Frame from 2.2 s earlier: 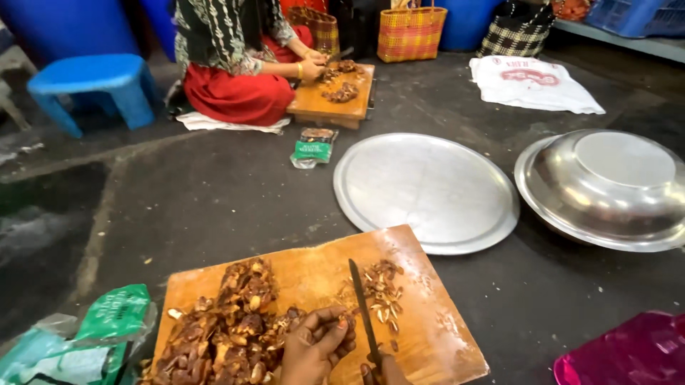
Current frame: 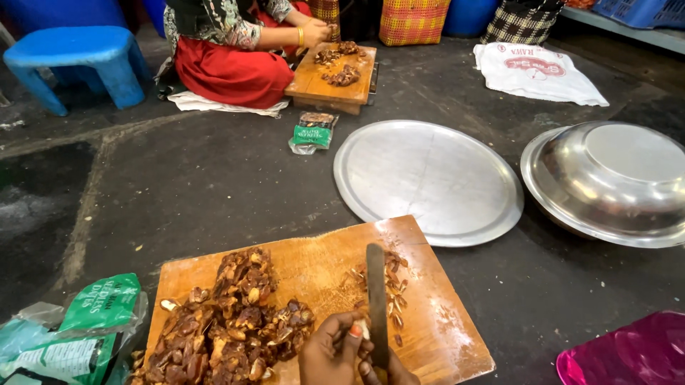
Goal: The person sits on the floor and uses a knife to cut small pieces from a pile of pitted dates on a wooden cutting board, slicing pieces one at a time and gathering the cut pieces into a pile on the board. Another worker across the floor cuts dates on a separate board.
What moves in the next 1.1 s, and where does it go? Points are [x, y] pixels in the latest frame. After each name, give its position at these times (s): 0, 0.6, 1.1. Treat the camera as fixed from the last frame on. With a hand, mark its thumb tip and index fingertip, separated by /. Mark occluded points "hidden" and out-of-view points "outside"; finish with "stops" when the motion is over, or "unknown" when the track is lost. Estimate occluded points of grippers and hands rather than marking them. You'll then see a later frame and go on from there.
small date piece: [362, 328] [348, 323] [343, 327]
right hand: [364, 361]/[365, 341] [386, 365]/[376, 378] [374, 366]/[367, 377]

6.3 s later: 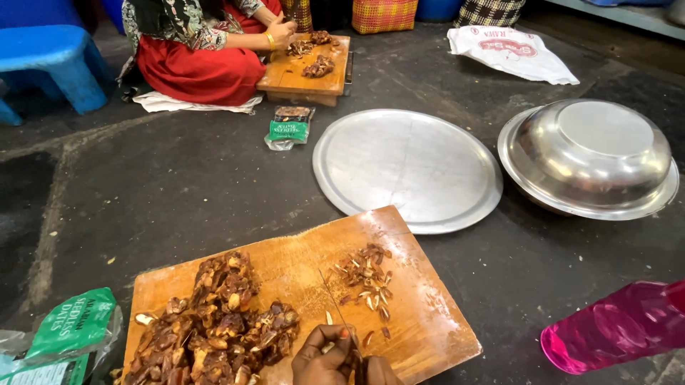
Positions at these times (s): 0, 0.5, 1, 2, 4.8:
knife with long steel blade: hidden hidden [361, 323] [357, 318] [376, 309]
small date piece: [332, 345] [336, 349] [343, 358] [346, 324] [360, 340]
left hand: [348, 335]/[346, 333] [353, 340]/[351, 339] [358, 338]/[356, 339] [342, 316]/[341, 312] [362, 341]/[365, 333]

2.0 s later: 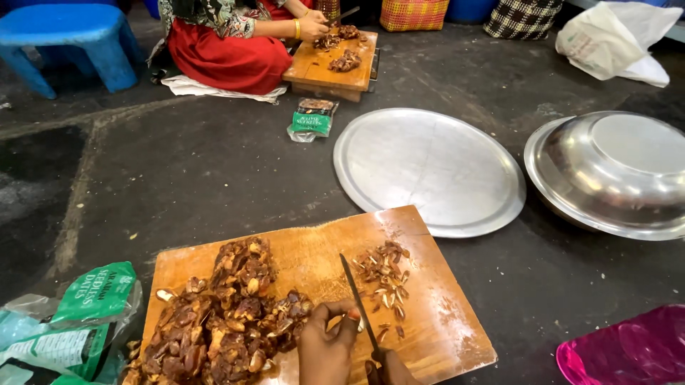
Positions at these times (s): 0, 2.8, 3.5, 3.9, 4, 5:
knife with long steel blade: [364, 317] [385, 310] [370, 320] [377, 314] [378, 313] [369, 326]
small date piece: [356, 322] [368, 339] [360, 328] [369, 338] [369, 336] [362, 334]
left hand: [353, 313]/[351, 309] [370, 340]/[374, 333] [357, 327]/[358, 319] [372, 335]/[373, 327] [370, 334]/[369, 323] [360, 343]/[364, 328]
right hand: [371, 358]/[378, 353] [379, 352]/[389, 334] [369, 363]/[378, 361] [373, 358]/[377, 342] [375, 357]/[379, 345] [372, 368]/[367, 364]

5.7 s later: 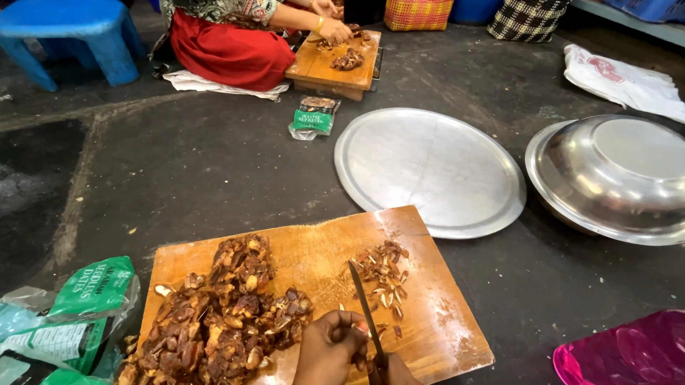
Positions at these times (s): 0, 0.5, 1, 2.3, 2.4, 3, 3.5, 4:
knife with long steel blade: [370, 324] [380, 324] [379, 325] [373, 315] [376, 314] [378, 317] [390, 311] [402, 307]
small date piece: [362, 329] [373, 336] [370, 339] [369, 349] [371, 349] [372, 356] [356, 330] [362, 330]
left hand: [362, 331]/[363, 327] [370, 327]/[372, 332] [370, 334]/[372, 335] [364, 345]/[364, 344] [365, 344]/[363, 343] [369, 348]/[367, 349] [358, 330]/[356, 331] [367, 333]/[365, 326]
right hand: [371, 364]/[377, 371] [372, 363]/[375, 370] [371, 359]/[366, 355] [367, 366]/[359, 350] [367, 364]/[358, 350] [367, 370]/[357, 354] [393, 347]/[376, 357] [380, 343]/[380, 335]

